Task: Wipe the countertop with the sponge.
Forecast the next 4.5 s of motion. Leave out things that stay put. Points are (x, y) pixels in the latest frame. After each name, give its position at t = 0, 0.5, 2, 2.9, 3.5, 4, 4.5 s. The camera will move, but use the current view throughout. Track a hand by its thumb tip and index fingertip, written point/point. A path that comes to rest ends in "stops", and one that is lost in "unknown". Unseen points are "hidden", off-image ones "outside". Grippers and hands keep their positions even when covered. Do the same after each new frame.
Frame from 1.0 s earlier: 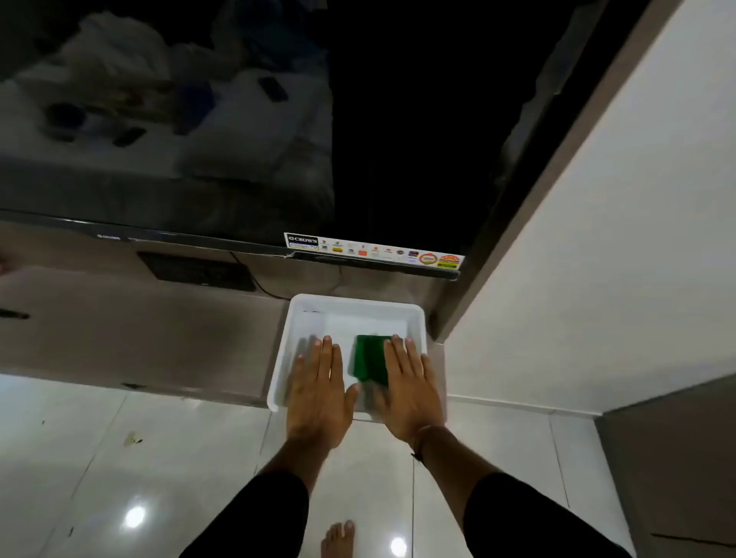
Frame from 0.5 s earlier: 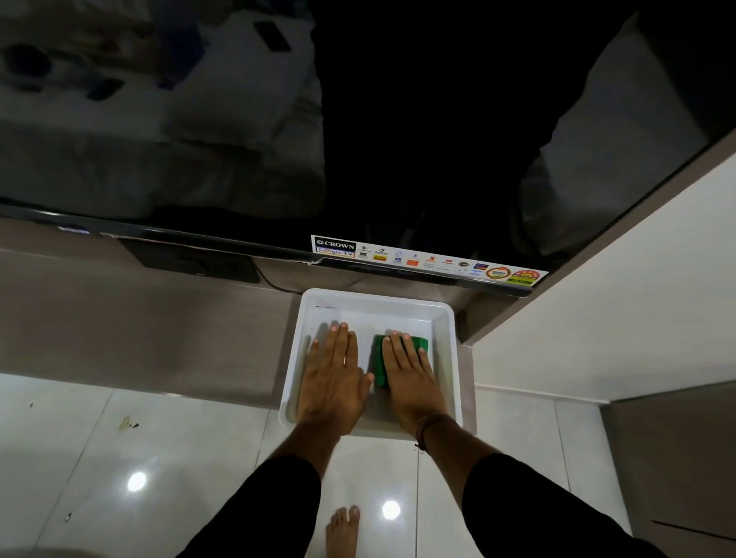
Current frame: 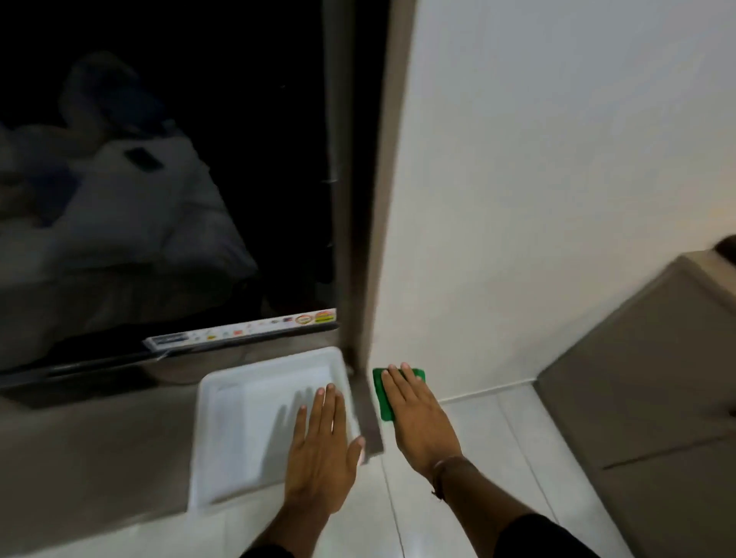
green sponge: (398, 392) outside outside outside outside outside outside
left hand: (366, 430)/(339, 393) (681, 448)/(651, 391) outside outside outside outside outside
right hand: (399, 412)/(389, 366) outside outside outside outside outside outside

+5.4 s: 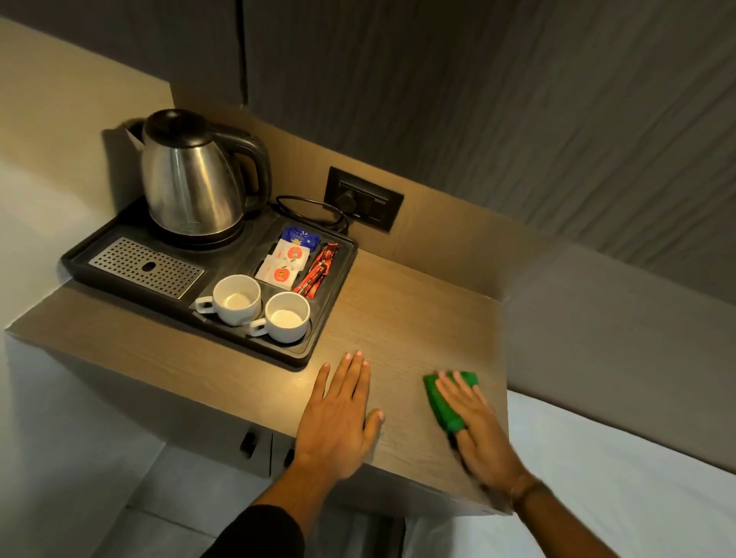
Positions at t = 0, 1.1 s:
green sponge: (452, 399) (447, 431)
right hand: (461, 422)/(444, 377) (456, 456)/(444, 402)

